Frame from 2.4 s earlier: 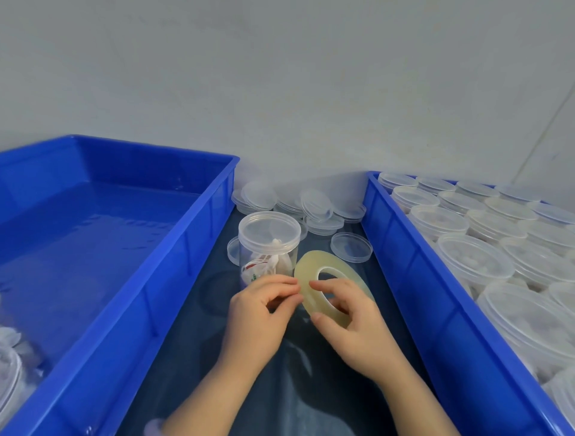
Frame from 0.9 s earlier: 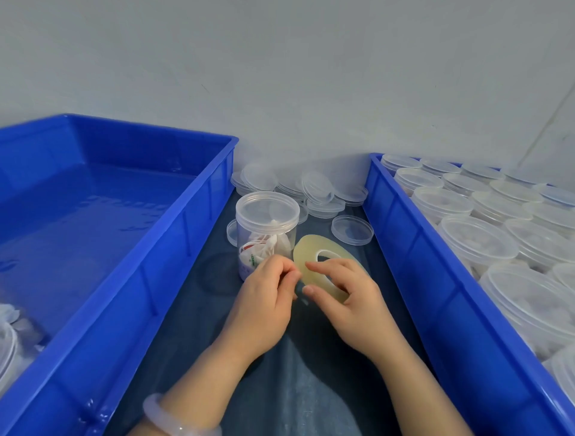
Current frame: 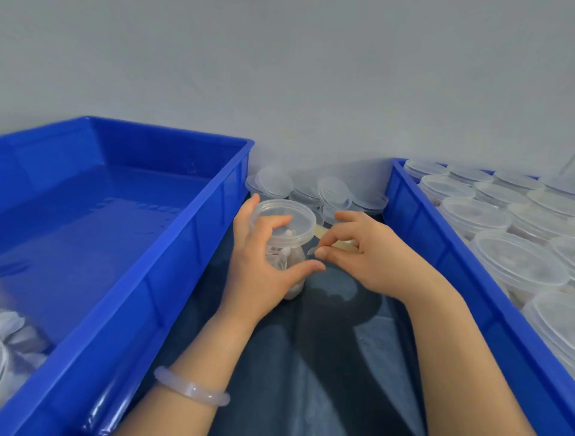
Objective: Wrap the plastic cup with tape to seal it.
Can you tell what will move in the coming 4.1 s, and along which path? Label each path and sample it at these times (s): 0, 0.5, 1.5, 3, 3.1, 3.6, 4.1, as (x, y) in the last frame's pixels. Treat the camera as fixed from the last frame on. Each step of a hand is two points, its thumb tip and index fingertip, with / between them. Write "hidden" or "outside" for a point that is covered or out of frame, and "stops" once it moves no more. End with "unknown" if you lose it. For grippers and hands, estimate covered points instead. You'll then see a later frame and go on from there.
clear lidded plastic jar of sachets: (284, 247) (283, 248) (279, 255) (280, 278) (281, 282) (296, 295) (280, 299)
roll of clear yellowish tape: (349, 249) (346, 246) (353, 264) (352, 249) (352, 250) (363, 265) (370, 256)
left hand: (325, 266)/(298, 219) (319, 260)/(296, 222) (293, 256)/(284, 223) (299, 278)/(281, 212) (297, 280)/(283, 213) (301, 265)/(287, 220) (288, 257)/(281, 214)
right hand: (311, 249)/(309, 252) (306, 241)/(305, 245) (312, 263)/(311, 228) (310, 260)/(314, 220) (314, 262)/(311, 220) (317, 249)/(313, 216) (329, 254)/(320, 220)

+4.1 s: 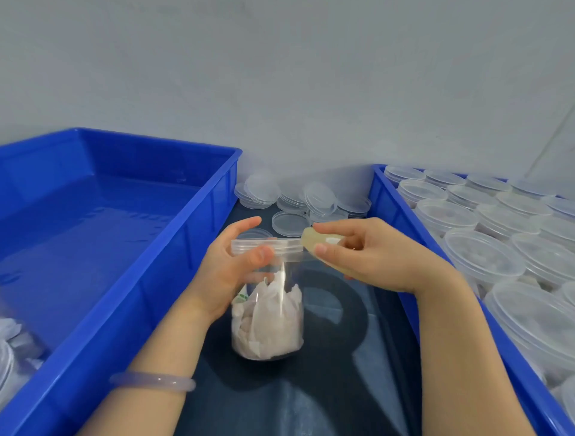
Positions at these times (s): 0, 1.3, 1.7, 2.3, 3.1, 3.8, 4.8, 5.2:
clear lidded plastic jar of sachets: (268, 298) (278, 280) (271, 301) (272, 287) (278, 309) (271, 290) (269, 299) (274, 305)
roll of clear yellowish tape: (349, 254) (351, 272) (356, 265) (354, 269) (355, 272) stops
left hand: (273, 258)/(267, 218) (311, 267)/(261, 208) (286, 270)/(271, 217) (306, 273)/(261, 195) (286, 276)/(284, 241) (288, 259)/(261, 203) (281, 265)/(266, 210) (287, 274)/(277, 222)
right hand: (311, 253)/(303, 223) (295, 267)/(297, 235) (308, 258)/(303, 238) (295, 261)/(301, 237) (309, 265)/(301, 239) (303, 253)/(300, 239) (303, 272)/(296, 236) (299, 262)/(293, 233)

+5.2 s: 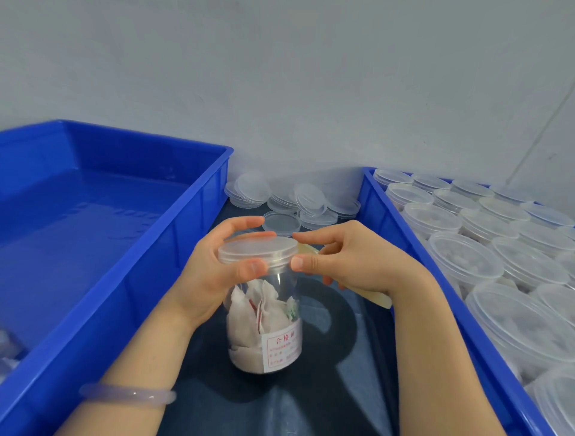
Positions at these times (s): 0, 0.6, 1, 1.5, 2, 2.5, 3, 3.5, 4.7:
clear lidded plastic jar of sachets: (262, 304) (260, 293) (263, 295) (261, 291) (259, 297) (261, 302) (263, 304) (265, 304) (251, 278)
roll of clear yellowish tape: (344, 276) (342, 272) (342, 271) (334, 281) (333, 270) (340, 297) (359, 278) (362, 286) (341, 307)
left hand: (275, 272)/(266, 221) (294, 280)/(269, 217) (281, 288)/(273, 221) (288, 284)/(279, 210) (289, 291)/(299, 225) (305, 286)/(307, 253) (307, 281)/(308, 258) (304, 274)/(309, 261) (218, 208)/(256, 227)
right hand: (287, 261)/(282, 232) (284, 273)/(288, 233) (288, 274)/(288, 232) (282, 274)/(289, 234) (286, 280)/(287, 228) (297, 294)/(316, 276) (297, 280)/(307, 288) (302, 290)/(311, 304) (282, 214)/(268, 211)

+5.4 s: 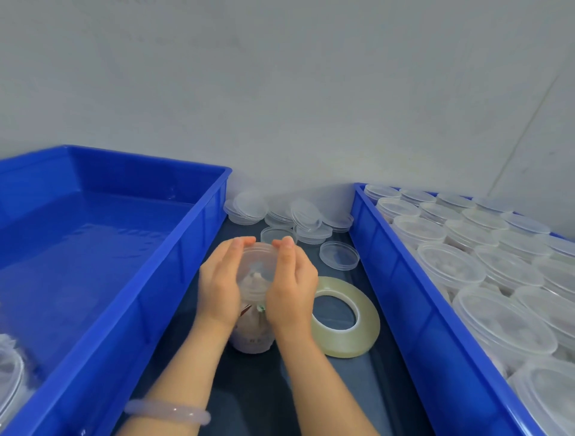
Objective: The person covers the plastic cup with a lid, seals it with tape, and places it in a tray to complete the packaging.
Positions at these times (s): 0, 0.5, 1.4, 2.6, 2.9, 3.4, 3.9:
clear lidded plastic jar of sachets: (254, 295) (261, 300) (260, 304) outside outside outside outside
left hand: (242, 233)/(258, 238) (236, 230)/(265, 241) (243, 240)/(262, 239) outside outside outside outside/(568, 316)
right hand: (284, 237)/(264, 246) (292, 236)/(265, 250) (288, 252)/(268, 242) outside outside outside outside

